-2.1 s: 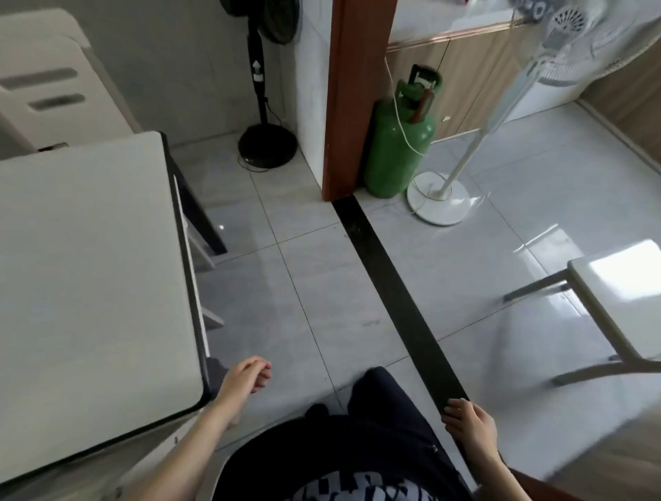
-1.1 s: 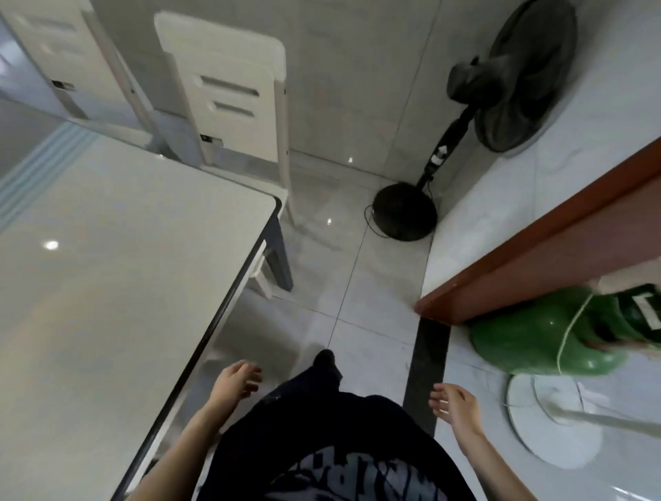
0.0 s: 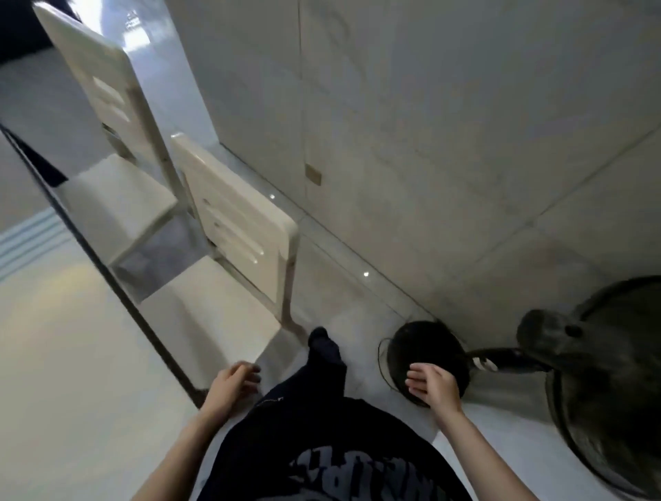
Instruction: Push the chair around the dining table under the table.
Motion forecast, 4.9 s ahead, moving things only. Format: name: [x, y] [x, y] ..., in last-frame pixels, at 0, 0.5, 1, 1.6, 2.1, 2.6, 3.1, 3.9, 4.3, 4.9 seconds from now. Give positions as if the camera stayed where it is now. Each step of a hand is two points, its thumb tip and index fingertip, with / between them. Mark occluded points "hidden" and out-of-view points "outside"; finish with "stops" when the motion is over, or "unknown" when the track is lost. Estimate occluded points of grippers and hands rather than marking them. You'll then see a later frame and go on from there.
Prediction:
white wooden dining chair: [232, 269] [232, 269] [225, 245] [220, 261] [198, 270] [160, 291] [155, 294] [160, 289] stops
left hand: [251, 371]/[260, 376] [242, 185]/[235, 184] [237, 179]/[223, 188] [247, 207]/[271, 215] [207, 236]/[237, 244] [135, 273]/[166, 278] [123, 282]/[157, 290] [172, 216]/[176, 222] [237, 232]/[245, 225] [212, 202]/[218, 200]
right hand: [421, 370]/[410, 372] [343, 175]/[333, 177] [210, 169]/[216, 178] [193, 171]/[210, 162] [159, 194]/[179, 185] [88, 218]/[109, 214] [78, 224]/[102, 224] [203, 165]/[206, 172] [310, 147]/[309, 149] [280, 119]/[278, 120]

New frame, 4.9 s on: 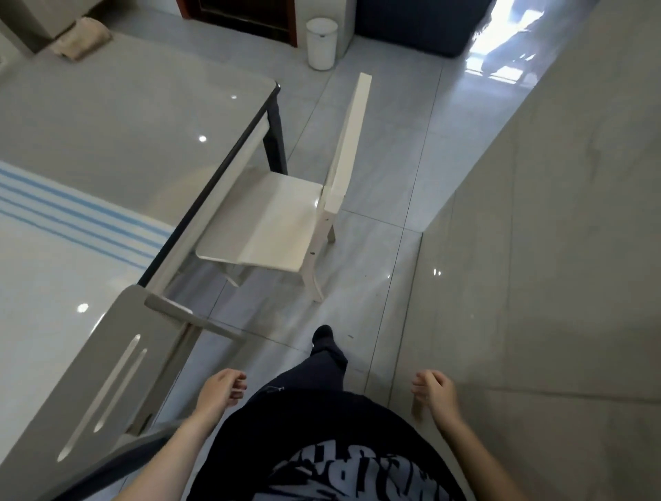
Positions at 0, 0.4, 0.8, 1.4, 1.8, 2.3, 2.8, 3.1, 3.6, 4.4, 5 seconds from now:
white wooden dining chair: [305, 217] [305, 217] [305, 217] [298, 206] [299, 214] [282, 209] [272, 215] [265, 211] [249, 208] [251, 209] [259, 200]
left hand: [238, 378]/[244, 383] [259, 277]/[267, 281] [266, 225]/[277, 223] [346, 144]/[340, 151] [337, 137]/[340, 168] [289, 135]/[294, 169] [266, 142]/[268, 176] [247, 135]/[252, 164] [219, 132]/[229, 157] [215, 139]/[224, 165] [218, 136]/[227, 160]
right hand: [422, 378]/[415, 381] [424, 286]/[415, 289] [392, 130]/[382, 129] [353, 98]/[359, 112] [345, 100]/[357, 108] [309, 93]/[324, 103] [293, 101]/[308, 102] [275, 86]/[290, 93] [254, 79]/[269, 90] [254, 92]/[270, 100] [249, 91]/[263, 102]

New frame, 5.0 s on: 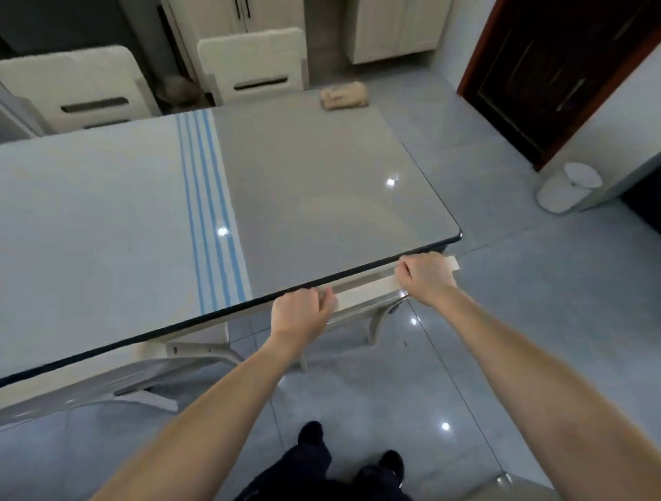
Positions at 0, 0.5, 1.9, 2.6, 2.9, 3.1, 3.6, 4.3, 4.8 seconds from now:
left hand: [327, 288]/[317, 311] [379, 319]/[388, 310] [536, 263]/[547, 270] [566, 241]/[574, 245] [552, 191]/[556, 195] [541, 151]/[549, 154] [508, 113]/[512, 116] [444, 89]/[447, 88] [418, 55]/[417, 57]
right hand: [402, 260]/[409, 275] [477, 364]/[468, 368] outside outside [646, 182]/[641, 185] [641, 161]/[635, 164] [576, 97]/[575, 96] [487, 65]/[485, 68] [420, 33]/[420, 37]

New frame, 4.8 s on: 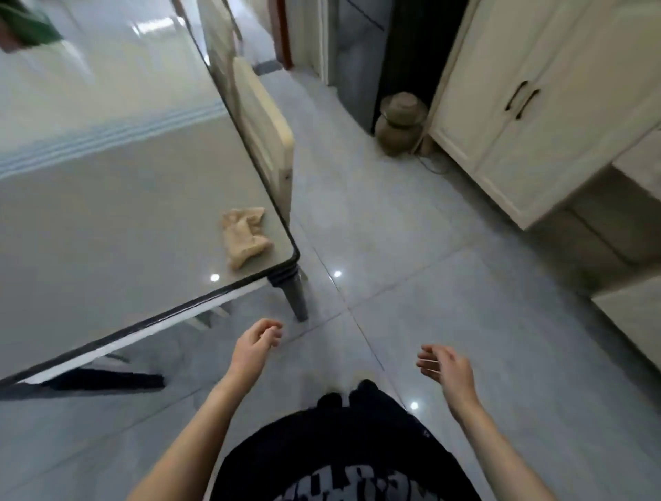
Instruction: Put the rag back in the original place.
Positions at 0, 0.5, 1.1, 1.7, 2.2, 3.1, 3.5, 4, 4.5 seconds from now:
tan rag: [245, 237] [245, 237] [240, 233] [322, 236] [504, 360] [559, 233] [607, 191] outside outside
left hand: [277, 330]/[285, 332] [211, 275]/[200, 270] [205, 283]/[190, 262] [227, 275]/[232, 275] [338, 302]/[342, 307] [414, 184]/[419, 189] [483, 128]/[486, 132] outside outside
right hand: [434, 352]/[422, 352] [285, 228]/[280, 230] [236, 238]/[255, 237] [320, 239]/[325, 238] [499, 365]/[502, 363] [559, 234]/[558, 237] [605, 190]/[605, 192] outside outside

